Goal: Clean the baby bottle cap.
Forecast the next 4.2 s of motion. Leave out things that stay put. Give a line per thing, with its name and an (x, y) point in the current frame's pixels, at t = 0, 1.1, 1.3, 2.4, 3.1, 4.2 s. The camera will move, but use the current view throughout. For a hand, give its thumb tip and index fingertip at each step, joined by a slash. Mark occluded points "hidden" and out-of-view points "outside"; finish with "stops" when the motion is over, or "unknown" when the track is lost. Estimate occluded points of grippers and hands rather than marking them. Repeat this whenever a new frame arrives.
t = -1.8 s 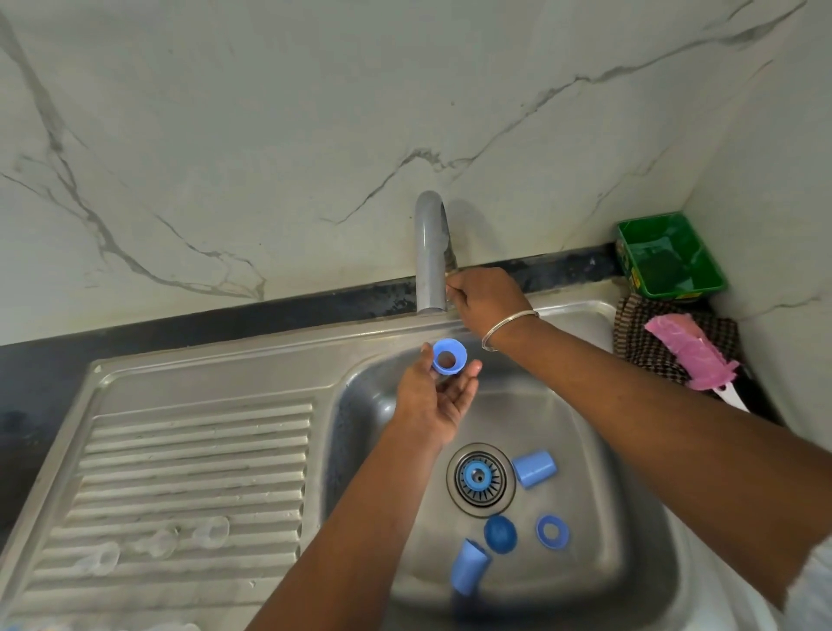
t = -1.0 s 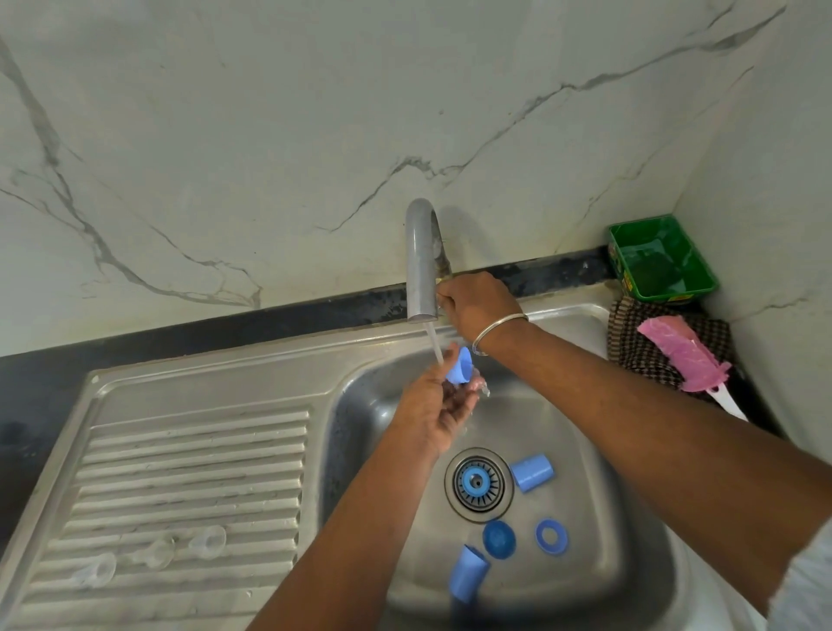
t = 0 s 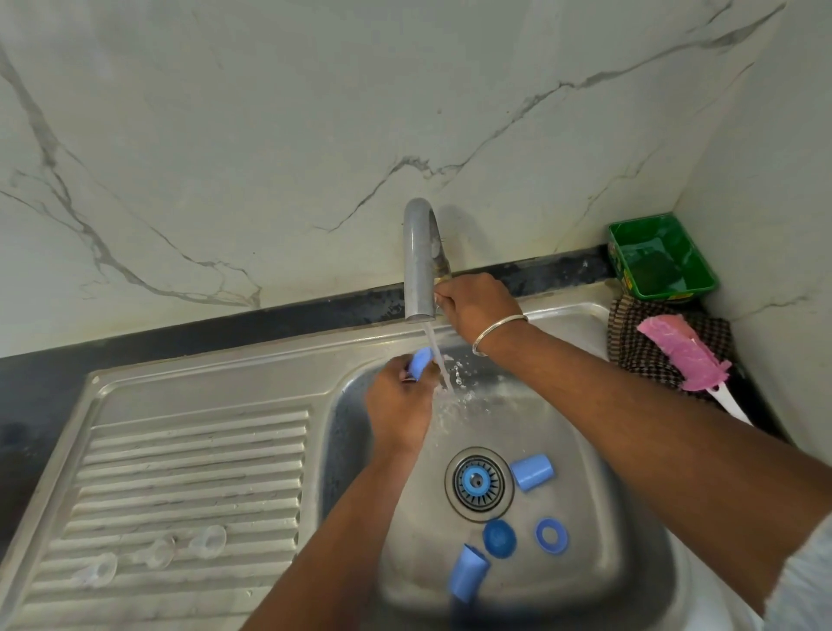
periwinkle bottle cap ring: (419, 364) (442, 399) (462, 432) (489, 508) (420, 515) (370, 551)
pink sponge bottle brush with white handle: (689, 354) (689, 354) (689, 354) (680, 339) (520, 426) (413, 527)
left hand: (444, 357)/(440, 359) (459, 402)/(438, 390) (476, 433)/(447, 413) (482, 481)/(488, 490) (406, 495)/(426, 525) (365, 525)/(373, 560)
right hand: (436, 289)/(440, 302) (437, 288)/(446, 307) (453, 317)/(447, 318) (683, 393)/(697, 377) (527, 481)/(521, 428) (425, 573)/(367, 567)

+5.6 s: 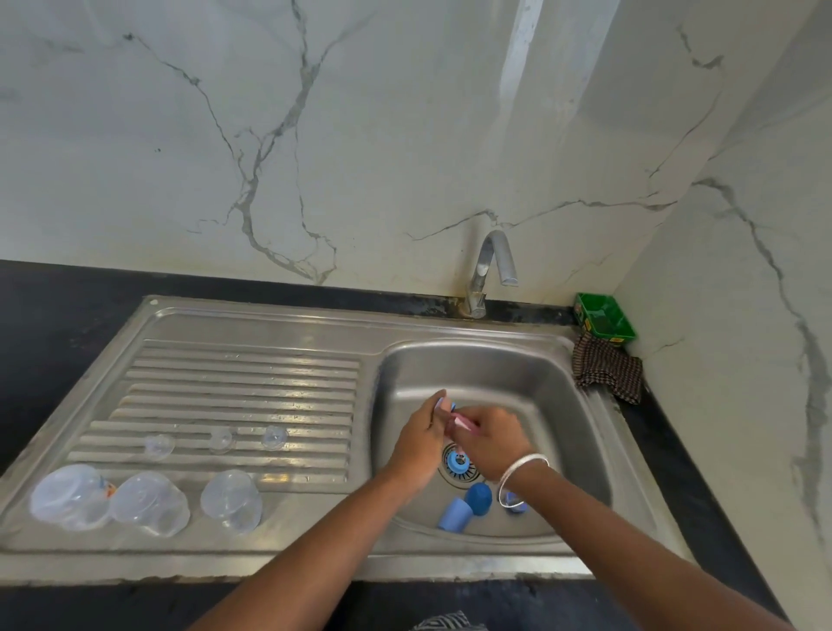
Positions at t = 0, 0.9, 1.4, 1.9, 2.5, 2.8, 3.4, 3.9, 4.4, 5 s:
periwinkle bottle cap ring: (452, 410) (450, 428) (448, 430) (430, 409) (433, 408) (429, 404) (440, 424) (429, 437) (423, 414) (425, 444)
pink sponge bottle brush with white handle: (463, 422) (454, 403) (452, 399) (455, 435) (464, 395) (450, 433) (459, 406) (453, 439) (451, 430) (463, 430)
left hand: (454, 391)/(452, 398) (444, 416)/(458, 423) (454, 406)/(469, 412) (423, 395)/(453, 407) (431, 401)/(449, 414) (433, 419)/(451, 418) (434, 430)/(459, 433) (423, 423)/(441, 437) (402, 392)/(436, 413) (445, 459)/(429, 429)
right hand: (448, 420)/(452, 440) (457, 408)/(448, 391) (459, 411)/(449, 394) (459, 443)/(451, 417) (468, 402)/(461, 379) (466, 445)/(449, 414) (452, 422)/(455, 390) (467, 447)/(453, 425) (456, 438)/(451, 420) (466, 435)/(464, 415)

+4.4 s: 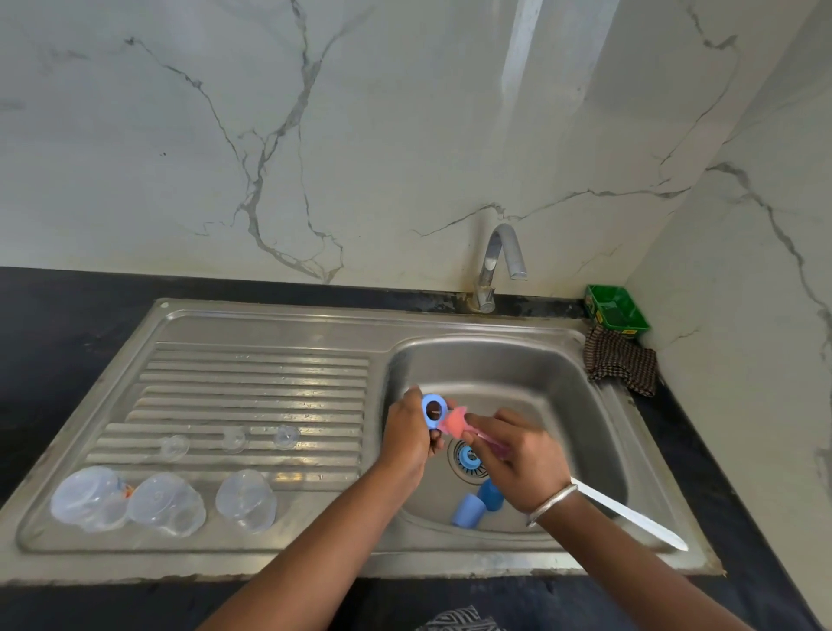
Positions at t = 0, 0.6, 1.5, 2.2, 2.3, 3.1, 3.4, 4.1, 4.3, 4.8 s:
periwinkle bottle cap ring: (434, 411) (436, 440) (425, 437) (493, 402) (498, 397) (496, 347) (497, 339) (491, 336) (496, 339) (484, 336)
pink sponge bottle brush with white handle: (463, 427) (474, 426) (551, 384) (633, 357) (633, 358) (654, 366) stops
left hand: (413, 389)/(447, 410) (457, 455)/(440, 426) (450, 437)/(423, 432) (517, 404)/(492, 404) (521, 401)/(498, 396) (511, 361)/(496, 341) (513, 352)/(497, 333) (503, 339)/(496, 329) (489, 329)/(499, 334) (476, 331)/(494, 339)
right hand: (468, 435)/(463, 417) (478, 431)/(475, 411) (562, 416)/(559, 388) (624, 388)/(647, 356) (628, 393)/(645, 356) (497, 294)/(493, 288) (498, 293)/(491, 297) (502, 286)/(502, 298) (499, 285)/(500, 298) (483, 335)/(484, 318)

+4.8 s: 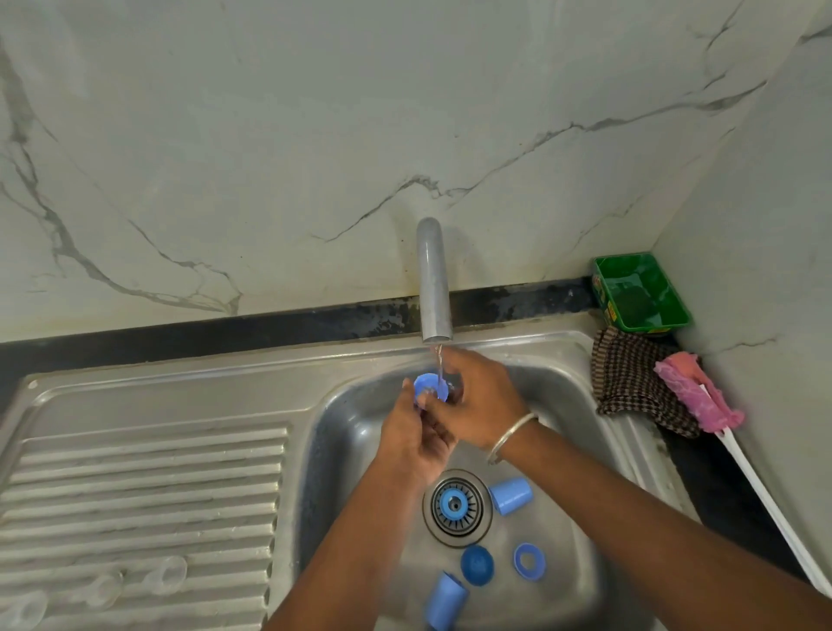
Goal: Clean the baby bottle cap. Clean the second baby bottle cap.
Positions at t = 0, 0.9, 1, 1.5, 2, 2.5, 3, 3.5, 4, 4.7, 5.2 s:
periwinkle bottle cap ring: (430, 388) (436, 387) (429, 397) (439, 407) (453, 427) (463, 478) (427, 495) (198, 519) (66, 511) (77, 517) (69, 527)
metal tap handle: hidden hidden hidden (417, 326) (417, 323) (436, 320) stops
left hand: (419, 378)/(449, 383) (382, 434)/(416, 434) (385, 434)/(416, 435) (411, 331)/(412, 329) (409, 328)/(409, 319) (413, 399)/(408, 381) (330, 522)/(343, 517) (219, 532)/(219, 495) (96, 524)/(65, 496) (97, 532)/(57, 512) (233, 478)/(242, 462)
right hand: (423, 394)/(427, 359) (441, 377)/(426, 384) (426, 388)/(423, 386) (433, 388)/(432, 396) (440, 441)/(453, 420) (455, 496)/(453, 457) (404, 513)/(420, 482) (193, 535)/(206, 472) (212, 545)/(203, 535) (329, 552)/(314, 548) (422, 541)/(414, 549)

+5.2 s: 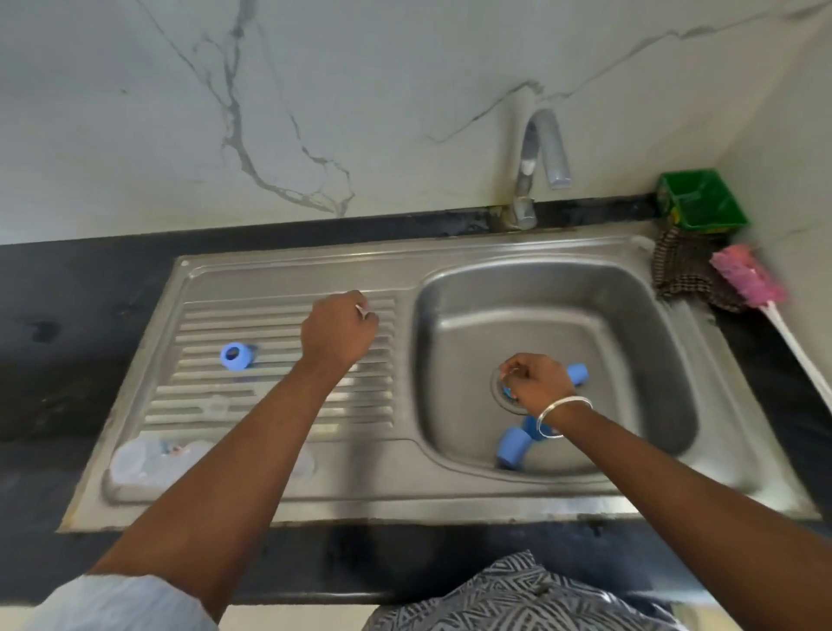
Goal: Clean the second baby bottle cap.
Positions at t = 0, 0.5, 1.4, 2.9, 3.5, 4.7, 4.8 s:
sky-blue bottle cap ring: (508, 389) (508, 389) (502, 366) (512, 278) (518, 268) (524, 274) (517, 263)
left hand: (368, 315)/(369, 308) (480, 366)/(481, 359) (489, 363)/(495, 371) (524, 288)/(507, 267) (531, 281)/(514, 257) (539, 274)/(539, 264) (537, 256)/(536, 263)
right hand: (506, 378)/(501, 380) (545, 384)/(536, 378) (500, 368)/(506, 358) (536, 205)/(537, 216) (529, 206)/(527, 207) (536, 256)/(521, 265) (531, 250)/(517, 258)

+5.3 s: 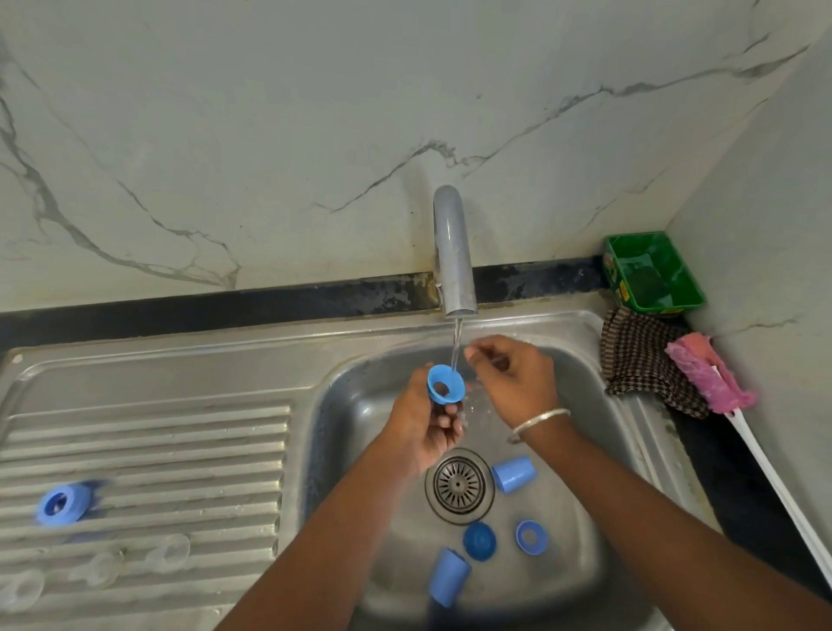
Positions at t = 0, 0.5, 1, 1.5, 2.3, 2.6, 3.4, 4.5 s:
sky-blue bottle cap ring: (446, 384) (445, 371) (445, 444) (448, 522) (530, 485) (521, 484) (442, 505) (419, 562)
pink sponge bottle brush with white handle: (710, 373) (710, 373) (710, 373) (710, 373) (697, 360) (686, 357) (489, 478) (429, 540)
left hand: (436, 368)/(463, 392) (464, 373)/(448, 359) (470, 450)/(454, 426) (465, 535)/(444, 495) (515, 458)/(538, 483) (514, 457)/(518, 485) (421, 475)/(453, 519) (391, 520)/(417, 543)
right hand: (469, 352)/(464, 350) (444, 287)/(456, 308) (491, 456)/(482, 455) (509, 526)/(502, 535) (721, 398)/(735, 357) (710, 408)/(709, 365) (498, 522)/(484, 472) (443, 550)/(404, 559)

